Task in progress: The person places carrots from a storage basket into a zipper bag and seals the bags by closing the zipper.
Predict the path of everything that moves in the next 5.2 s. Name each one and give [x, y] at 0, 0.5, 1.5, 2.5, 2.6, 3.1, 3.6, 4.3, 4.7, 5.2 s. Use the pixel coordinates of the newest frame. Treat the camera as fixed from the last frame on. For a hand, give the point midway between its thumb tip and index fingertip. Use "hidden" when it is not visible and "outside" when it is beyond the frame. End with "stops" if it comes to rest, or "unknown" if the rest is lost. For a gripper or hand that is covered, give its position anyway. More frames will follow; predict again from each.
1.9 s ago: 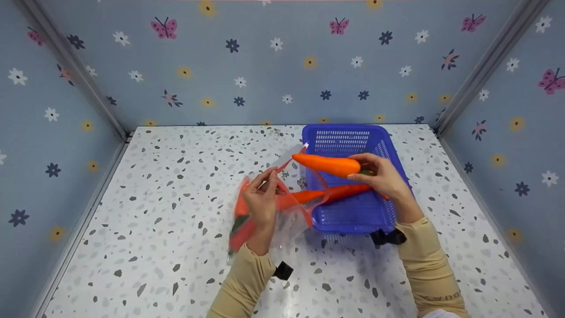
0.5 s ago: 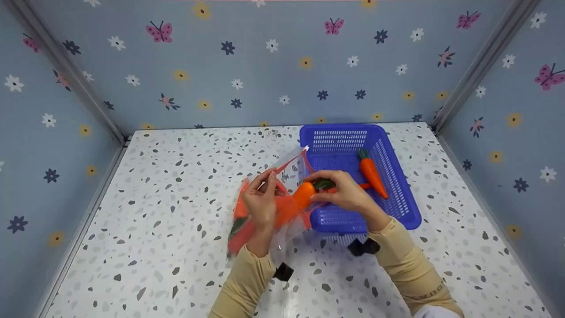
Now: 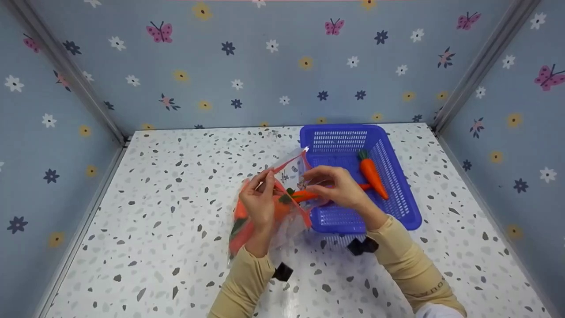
short carrot with leafy green top: [372, 175] [372, 175] [372, 175] [369, 176] [369, 176] [359, 173] [359, 171] [354, 164] [350, 158] [347, 159]
right hand: [299, 178] [316, 156] [353, 142] [361, 155] [360, 158] [355, 171] [352, 169] [349, 160] [346, 153] [346, 156]

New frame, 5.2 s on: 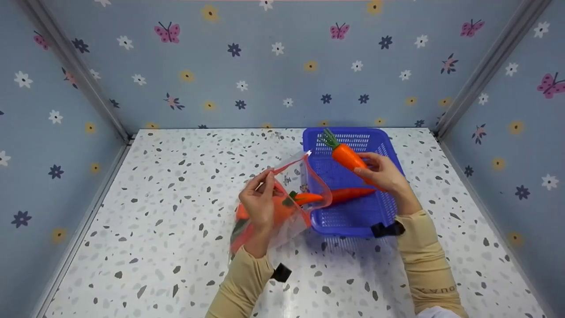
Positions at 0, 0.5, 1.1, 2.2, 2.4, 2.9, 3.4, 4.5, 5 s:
short carrot with leafy green top: [350, 161] [348, 173] [331, 190] [293, 189] [283, 188] hidden hidden hidden hidden
right hand: [348, 158] [347, 173] [332, 190] [301, 174] [304, 166] [315, 150] [324, 152] [341, 181] [345, 187]

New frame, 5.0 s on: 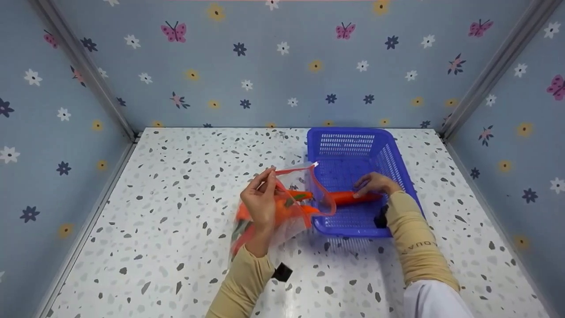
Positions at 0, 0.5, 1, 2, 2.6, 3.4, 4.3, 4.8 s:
slim red-orange carrot with short stem: [348, 197] [347, 197] [348, 198] [348, 195] [347, 177] [348, 167] [319, 189] [307, 191]
right hand: [349, 188] [351, 192] [353, 193] [353, 191] [352, 177] [356, 170] [330, 191] [313, 188]

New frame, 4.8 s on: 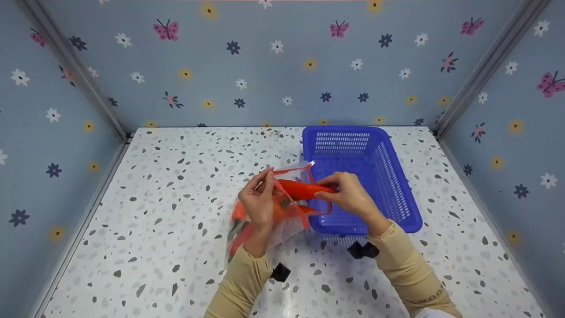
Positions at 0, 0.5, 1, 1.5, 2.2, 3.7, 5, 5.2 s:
clear zipper bag with red zip strip: [275, 214] [275, 214] [275, 211] [277, 210] [279, 210] [269, 203] [266, 200] [265, 200]
left hand: [266, 166] [266, 166] [264, 165] [261, 160] [264, 156] [284, 165] [310, 163] [309, 164]
right hand: [309, 187] [296, 179] [299, 173] [308, 171] [300, 181] [306, 162] [309, 167] [309, 167]

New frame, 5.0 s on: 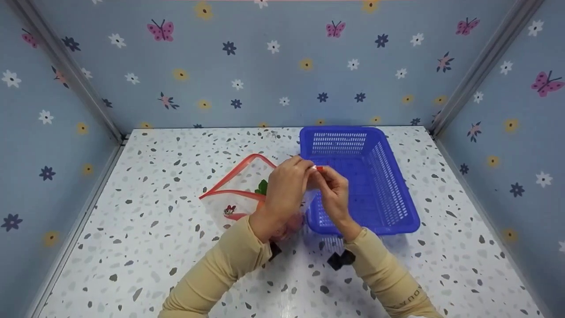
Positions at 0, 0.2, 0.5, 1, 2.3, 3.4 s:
left hand: [308, 164] [306, 165] [299, 166] [268, 166] [194, 163] unknown
right hand: [306, 168] [306, 168] [310, 165] [314, 158] [315, 156] unknown

